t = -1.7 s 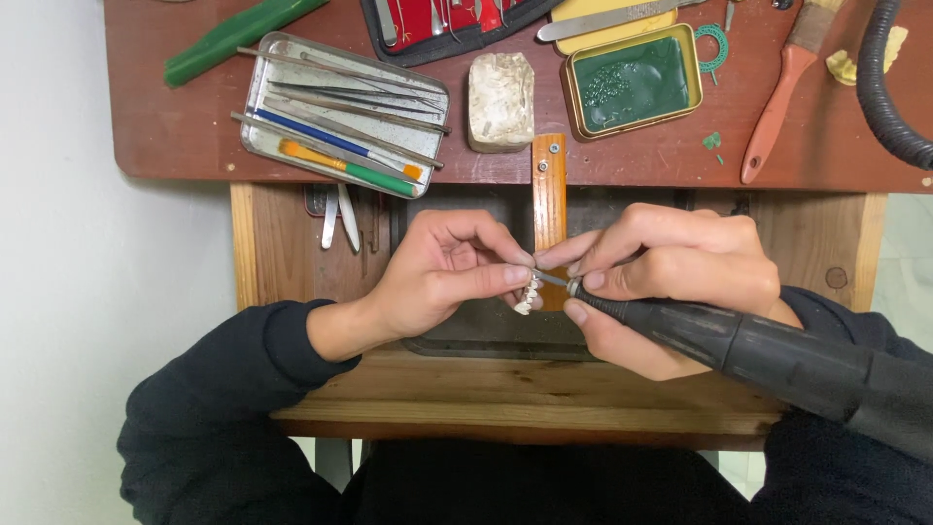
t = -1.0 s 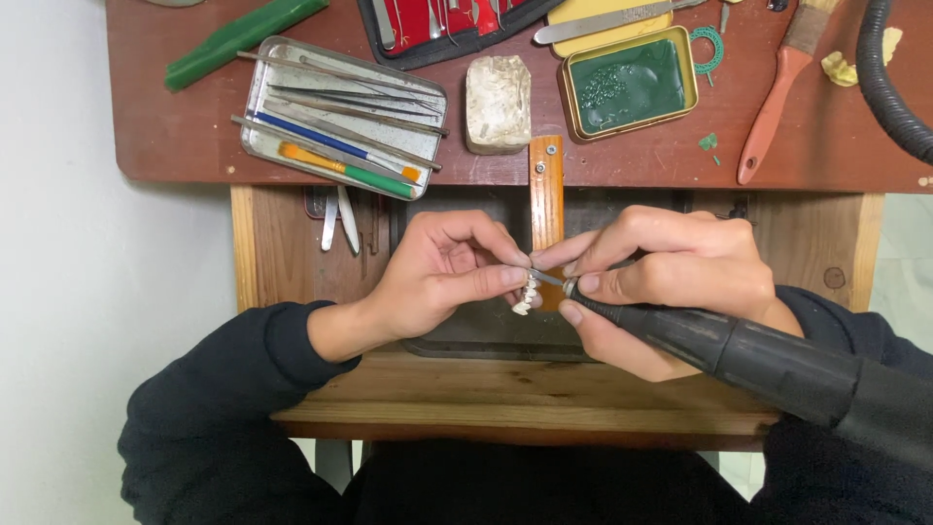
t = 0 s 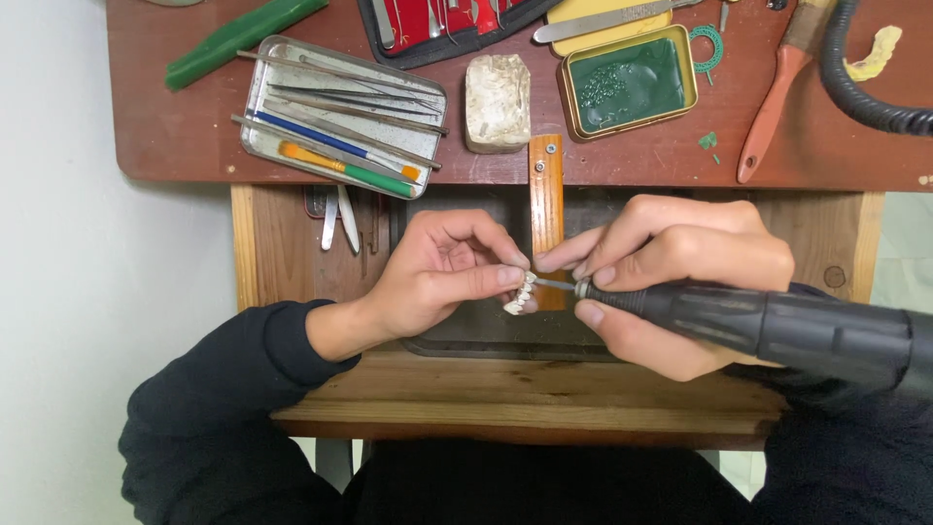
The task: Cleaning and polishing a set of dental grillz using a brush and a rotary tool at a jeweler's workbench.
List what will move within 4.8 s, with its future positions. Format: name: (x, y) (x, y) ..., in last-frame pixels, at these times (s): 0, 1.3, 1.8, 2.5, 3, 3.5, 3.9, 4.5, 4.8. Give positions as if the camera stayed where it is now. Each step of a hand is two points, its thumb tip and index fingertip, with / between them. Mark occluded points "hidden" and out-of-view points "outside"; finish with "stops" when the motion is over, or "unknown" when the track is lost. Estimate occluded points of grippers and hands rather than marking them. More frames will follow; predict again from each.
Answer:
silver dental grillz: (520, 295) (526, 271) (533, 272) (527, 265) (510, 276) (505, 293) stops
black rotary tool: (758, 322) (760, 332) (760, 334) (757, 352) (770, 330) (752, 349) (742, 349) (740, 338) (741, 320)
left hand: (508, 280)/(512, 269) (512, 296)/(509, 270) (522, 305)/(512, 275) (516, 299)/(505, 268) (511, 298)/(494, 279) (515, 297)/(494, 286) (515, 299)/(500, 287) (510, 288)/(501, 285) (516, 299)/(504, 291)
right hand: (587, 303)/(621, 293) (587, 326)/(622, 301) (589, 329)/(622, 308) (580, 324)/(613, 310) (599, 318)/(629, 291) (582, 326)/(616, 302) (567, 319)/(604, 300) stops

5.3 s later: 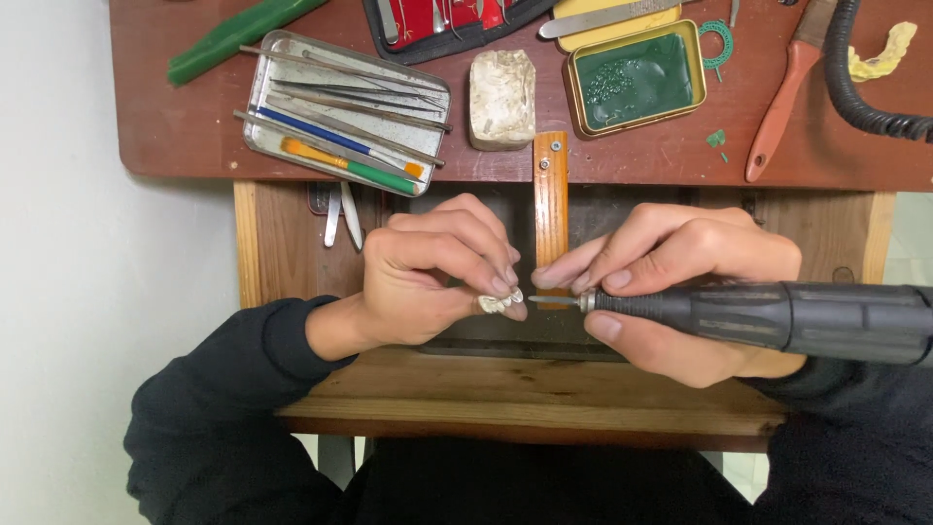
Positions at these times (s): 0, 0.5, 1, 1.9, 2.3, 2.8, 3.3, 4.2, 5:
silver dental grillz: (500, 300) (507, 297) (512, 297) (517, 292) (516, 287) (517, 294) (515, 299) (515, 307) (518, 306)
black rotary tool: (761, 316) (749, 349) (745, 345) (741, 361) (741, 363) (740, 358) (744, 345) (750, 328) (752, 305)
left hand: (517, 308)/(497, 293) (521, 300)/(509, 291) (522, 292)/(514, 289) (521, 290)/(516, 285) (520, 286)/(515, 280) (521, 290)/(516, 287) (525, 294)/(517, 291) (526, 297)/(519, 298) (526, 297)/(518, 301)
right hand: (598, 322)/(624, 292) (569, 324)/(610, 307) (569, 319)/(606, 305) (564, 322)/(600, 313) (568, 317)/(606, 314) (567, 316)/(602, 310) (570, 314)/(605, 304) (574, 318)/(611, 305) (581, 314)/(614, 299)

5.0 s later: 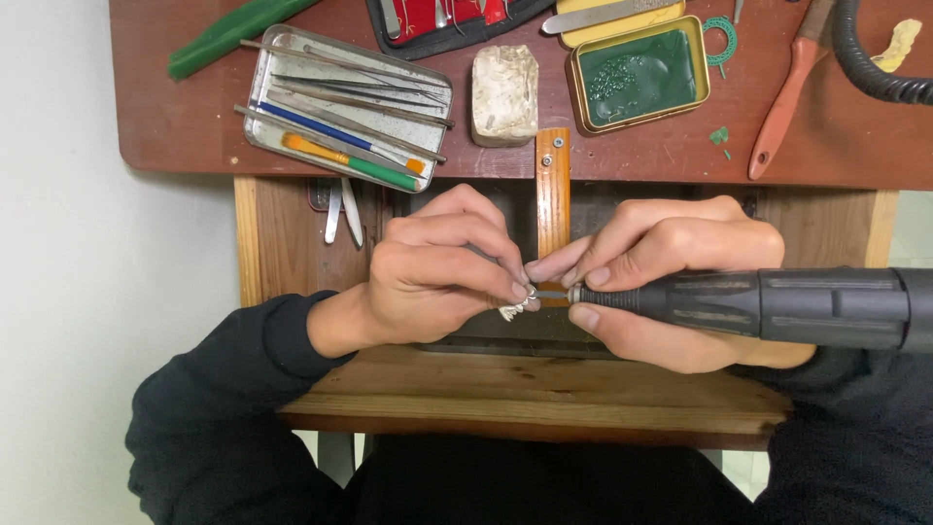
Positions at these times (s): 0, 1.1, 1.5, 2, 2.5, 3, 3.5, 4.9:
black rotary tool: (752, 303) (738, 364) (761, 328) (751, 333) (751, 307) (757, 285) (754, 291) (752, 331)
right hand: (581, 312)/(614, 297) (567, 323)/(605, 316) (589, 311)/(630, 297) (577, 308)/(613, 300) (583, 307)/(616, 292) (592, 302)/(621, 284) (587, 310)/(617, 292) (577, 319)/(615, 307)

